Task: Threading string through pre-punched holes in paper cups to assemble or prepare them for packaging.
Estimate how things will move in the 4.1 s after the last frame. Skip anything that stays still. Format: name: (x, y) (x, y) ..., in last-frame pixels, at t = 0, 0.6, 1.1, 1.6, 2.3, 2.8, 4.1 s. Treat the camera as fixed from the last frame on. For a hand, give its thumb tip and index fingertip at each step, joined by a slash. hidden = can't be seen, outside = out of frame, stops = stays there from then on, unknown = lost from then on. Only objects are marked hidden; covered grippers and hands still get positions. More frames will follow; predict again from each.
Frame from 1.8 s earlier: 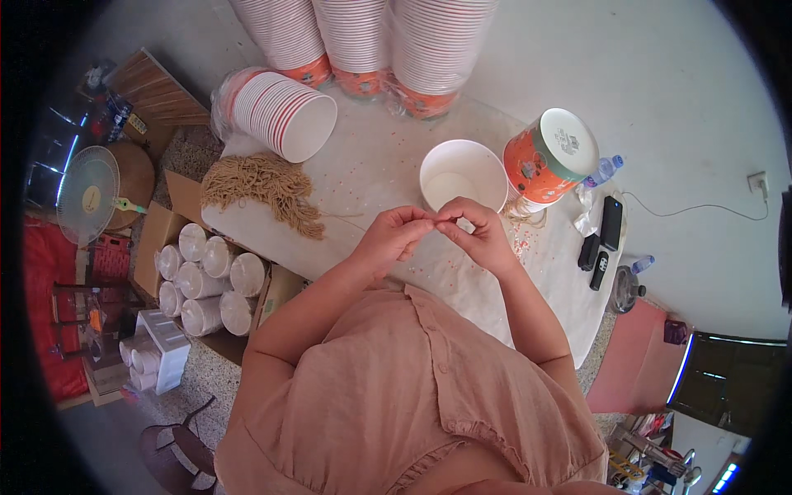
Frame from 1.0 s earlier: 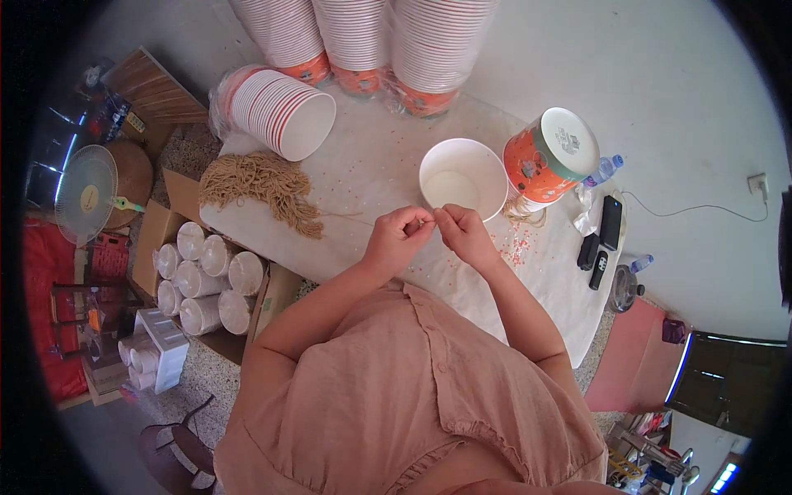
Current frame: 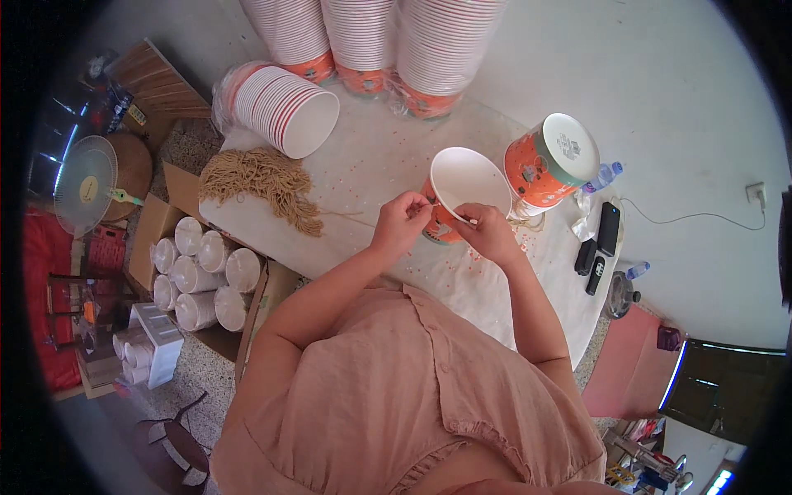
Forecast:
piece of tan string: (434, 204) (427, 218) (420, 222) (446, 215) (456, 231) (436, 221) (443, 213)
left hand: (430, 208)/(428, 208) (424, 216)/(422, 218) (417, 227)/(416, 227) (411, 226)/(410, 224) (395, 229)/(394, 228) (376, 211)/(390, 206) (437, 224)/(435, 223)
right hand: (456, 223)/(456, 217) (443, 231)/(448, 230) (432, 226)/(430, 221) (479, 214)/(481, 211) (531, 237)/(528, 226) (449, 222)/(450, 223) (452, 210)/(451, 208)

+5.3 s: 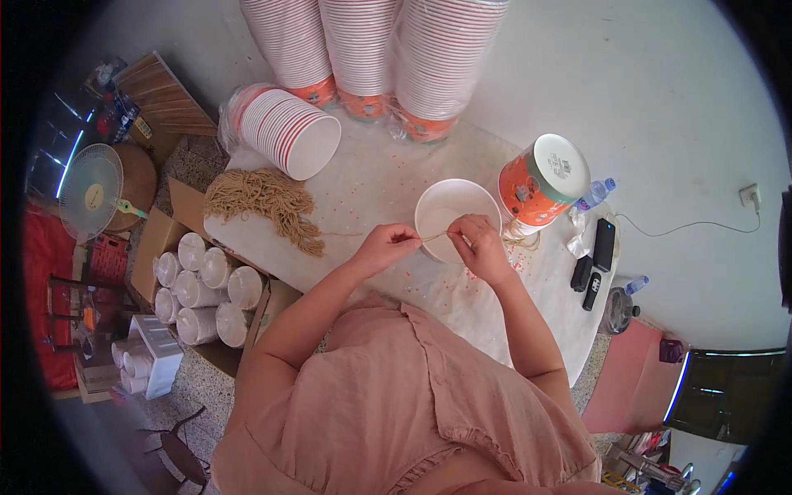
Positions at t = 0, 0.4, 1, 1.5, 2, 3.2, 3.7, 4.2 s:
left hand: (419, 243)/(421, 241) (430, 230)/(432, 229) (432, 242)/(432, 241) (425, 238)/(425, 236) (419, 231)/(417, 234) (426, 236)/(429, 233) (424, 236)/(425, 233) (422, 236)/(421, 236)
right hand: (454, 236)/(456, 235) (450, 237)/(452, 233) (439, 239)/(443, 237) (435, 239)/(434, 245) (422, 243)/(428, 235) (440, 235)/(438, 231) (439, 233)/(436, 228) (436, 239)/(436, 238)

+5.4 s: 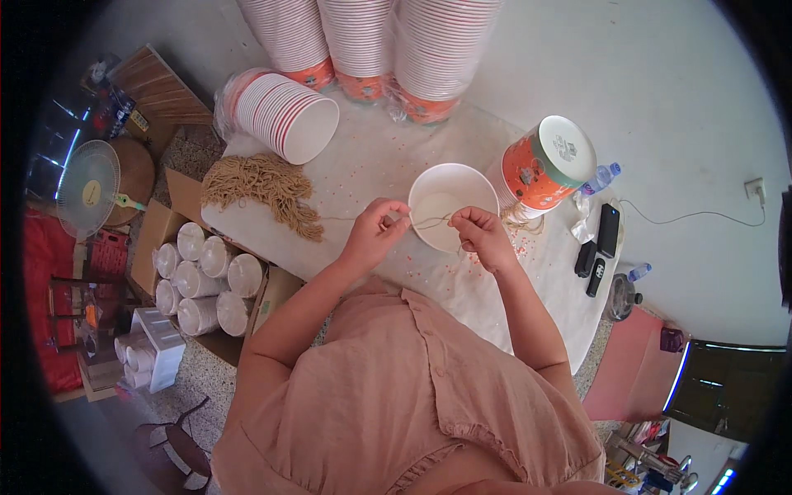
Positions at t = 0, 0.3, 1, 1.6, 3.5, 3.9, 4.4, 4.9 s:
orange paper cup with white interior: (453, 205) (453, 205) (453, 205) (455, 205) (466, 199) (465, 197) (444, 198) (427, 196)
piece of tan string: (432, 222) (435, 235) (425, 236) (424, 252) (423, 253) (463, 225) (451, 192) (444, 186)
left hand: (410, 225)/(408, 221) (423, 239)/(432, 244) (424, 247)/(424, 253) (417, 227)/(417, 229) (424, 228)/(425, 226) (438, 263)/(447, 244) (406, 187)/(406, 178) (439, 196)/(445, 199)
right hand: (455, 220)/(451, 224) (444, 237)/(442, 240) (436, 259)/(435, 258) (449, 301)/(445, 297) (440, 295)/(439, 292) (483, 228)/(480, 227) (495, 228)/(484, 218) (478, 206)/(467, 193)

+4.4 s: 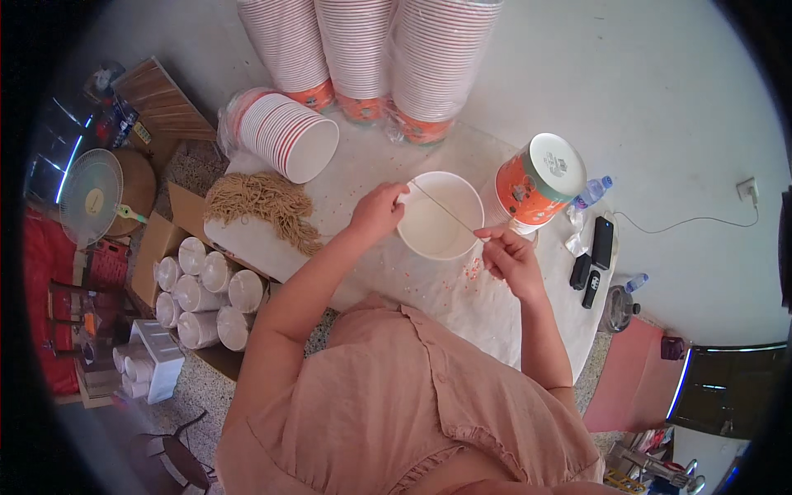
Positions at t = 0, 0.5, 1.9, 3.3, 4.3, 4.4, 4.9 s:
orange paper cup with white interior: (439, 215) (423, 214) (423, 214) (423, 214) (455, 212) stops
piece of tan string: (445, 209) (438, 204) (411, 209) (421, 220) (451, 206) stops
left hand: (403, 205)/(403, 196) (435, 213)/(440, 216) (427, 239)/(431, 257) (423, 251)/(421, 249) (405, 259)/(414, 248) stops
right hand: (488, 243)/(477, 233) (471, 222)/(460, 210) (438, 249)/(437, 247) (440, 250)/(442, 249) (443, 262)/(446, 258) stops

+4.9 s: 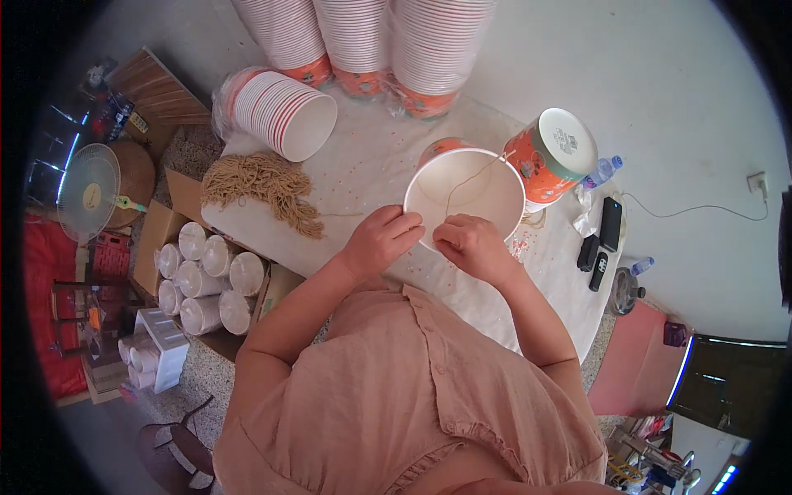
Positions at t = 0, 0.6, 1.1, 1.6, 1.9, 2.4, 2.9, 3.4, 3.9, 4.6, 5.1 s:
orange paper cup with white interior: (464, 193) (460, 198) (456, 192) (446, 190) (432, 197) stops
piece of tan string: (460, 184) (460, 186) (462, 187) (429, 216) (424, 217) (421, 216) (427, 209) (422, 214) (422, 220) stops
left hand: (409, 242)/(419, 231) (425, 222)/(429, 211) (424, 226)/(422, 219) (386, 195)/(388, 194) (410, 212)/(409, 202) (415, 220)/(414, 220) (426, 223)/(425, 222) (418, 218)/(419, 220) (408, 222)/(409, 221) (420, 228)/(420, 228) (414, 223)/(413, 219)
right hand: (444, 245)/(448, 242) (443, 237)/(445, 231) (431, 229)/(435, 223) (437, 223)/(440, 212) (433, 222)/(431, 212) (429, 211)/(435, 214) (434, 208)/(430, 200) (431, 219)/(433, 214) (442, 221)/(443, 218) (427, 224)/(427, 222) (423, 219)/(424, 229)

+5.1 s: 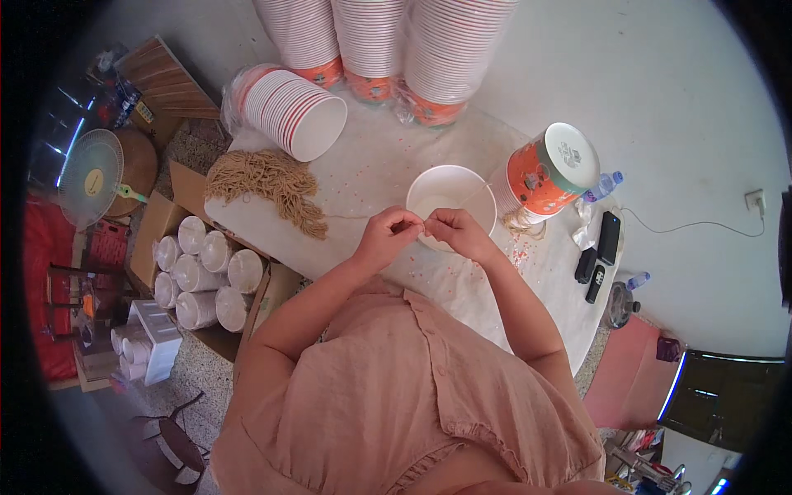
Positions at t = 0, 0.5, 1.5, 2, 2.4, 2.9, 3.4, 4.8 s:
left hand: (419, 228)/(419, 225) (416, 222)/(414, 224) (418, 223)/(419, 222) (415, 225)/(417, 222) (417, 225)/(419, 223) (414, 227)/(413, 228) (400, 225)/(398, 225) (439, 246)/(440, 252)
right hand: (429, 224)/(429, 235) (422, 229)/(421, 220) (432, 226)/(431, 223) (441, 219)/(436, 214) (430, 227)/(430, 220) (433, 234)/(432, 234) (441, 238)/(442, 238) (450, 254)/(452, 250)

